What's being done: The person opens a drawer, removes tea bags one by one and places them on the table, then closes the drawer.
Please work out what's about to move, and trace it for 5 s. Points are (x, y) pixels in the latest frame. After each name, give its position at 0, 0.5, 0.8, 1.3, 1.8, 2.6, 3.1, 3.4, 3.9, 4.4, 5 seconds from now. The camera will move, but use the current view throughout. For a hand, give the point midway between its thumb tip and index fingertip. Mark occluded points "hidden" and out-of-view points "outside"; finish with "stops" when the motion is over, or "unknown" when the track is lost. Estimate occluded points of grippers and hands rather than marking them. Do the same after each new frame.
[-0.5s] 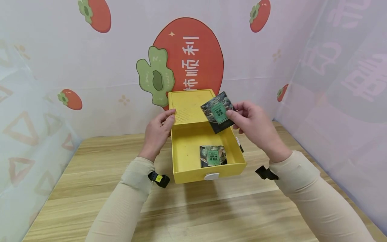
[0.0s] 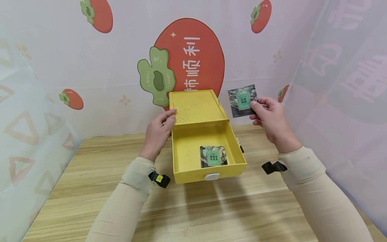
dark tea bag with green label: (243, 101) (252, 110) (250, 120) (249, 130) (251, 139) (248, 142) stops
right hand: (250, 102) (257, 112) (254, 122) (254, 131) (255, 142) (256, 146) (256, 147) (256, 147) (258, 146) (258, 145) (261, 139)

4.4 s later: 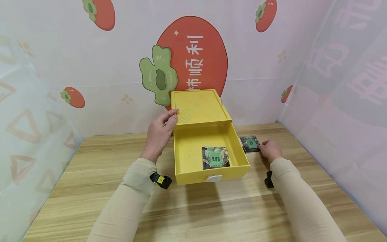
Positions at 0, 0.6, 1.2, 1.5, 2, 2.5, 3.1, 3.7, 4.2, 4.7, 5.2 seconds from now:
dark tea bag with green label: (216, 157) (216, 157) (216, 157) (216, 157) (216, 157) (216, 157) (215, 157) (214, 157) (212, 156) (212, 155) (213, 150)
right hand: (260, 146) (263, 140) (257, 112) (240, 112) (219, 136) (214, 153) (217, 160) (215, 158) (217, 159) (217, 156) (215, 152)

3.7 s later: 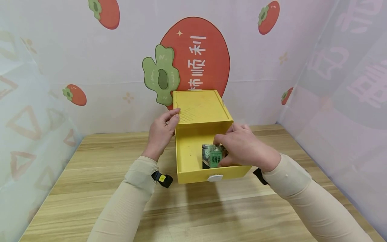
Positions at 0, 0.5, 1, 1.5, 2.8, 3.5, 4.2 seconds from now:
dark tea bag with green label: (215, 157) (213, 156) (214, 155) (215, 149) (233, 116) (252, 107) (257, 108)
right hand: (216, 158) (218, 159) (218, 156) (217, 152) (233, 118) (253, 105) (262, 113)

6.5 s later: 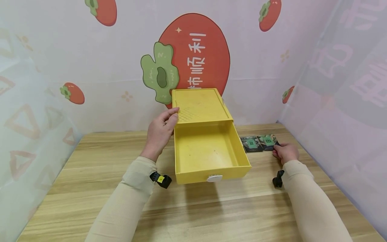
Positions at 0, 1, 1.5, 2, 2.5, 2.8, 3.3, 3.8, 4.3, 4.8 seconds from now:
right hand: (276, 146) (277, 146) (276, 145) (276, 143) (271, 130) (264, 121) (250, 119) (237, 136) (219, 175) (213, 180)

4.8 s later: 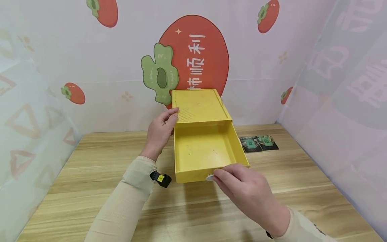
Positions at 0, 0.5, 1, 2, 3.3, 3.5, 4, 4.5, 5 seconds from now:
yellow drawer with white handle: (209, 155) (209, 154) (207, 148) (205, 137) (202, 130) stops
right hand: (211, 178) (210, 179) (207, 170) (204, 151) (200, 134) (200, 133) (200, 133) (197, 137) (195, 146)

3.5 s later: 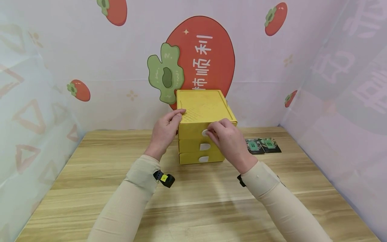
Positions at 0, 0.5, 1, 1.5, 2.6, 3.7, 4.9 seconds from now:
yellow drawer with white handle: (203, 146) (203, 146) (203, 146) (203, 145) (205, 148) (207, 154) (209, 161)
right hand: (205, 134) (205, 133) (202, 138) (199, 146) (203, 151) (203, 163) (206, 178)

